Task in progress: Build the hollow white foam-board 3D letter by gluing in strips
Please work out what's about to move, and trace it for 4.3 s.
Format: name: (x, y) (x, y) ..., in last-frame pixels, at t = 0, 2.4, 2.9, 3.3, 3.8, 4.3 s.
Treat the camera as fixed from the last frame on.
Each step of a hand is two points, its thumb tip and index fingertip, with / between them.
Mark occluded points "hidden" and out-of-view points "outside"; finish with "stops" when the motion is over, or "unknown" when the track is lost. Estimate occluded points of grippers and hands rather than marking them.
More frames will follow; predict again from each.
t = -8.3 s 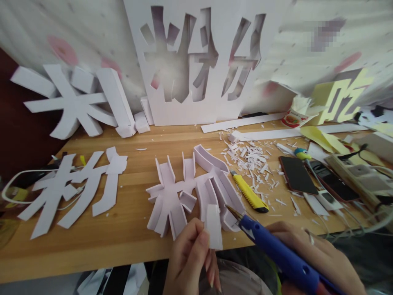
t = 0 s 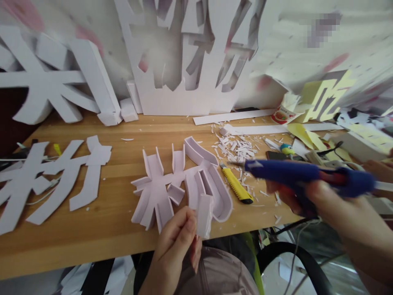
short white foam-board strip: (204, 216) (164, 177) (162, 177) (158, 174) (170, 206) (157, 195)
left hand: (193, 216)/(193, 238) (161, 176)/(154, 175) (161, 175)/(152, 178) (154, 174)/(140, 181) (157, 200)/(147, 213) (154, 182)/(153, 194)

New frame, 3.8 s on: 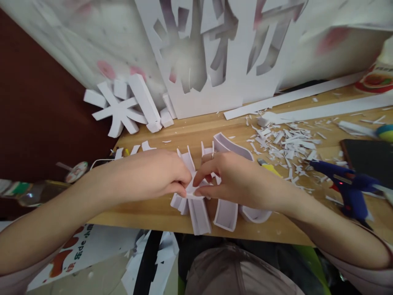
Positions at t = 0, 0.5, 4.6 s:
short white foam-board strip: (193, 195) (181, 184) (239, 160)
left hand: (183, 189)/(176, 198) (178, 173)/(178, 183) (230, 165)/(227, 176)
right hand: (198, 191)/(192, 191) (186, 188)/(187, 191) (352, 108)/(337, 110)

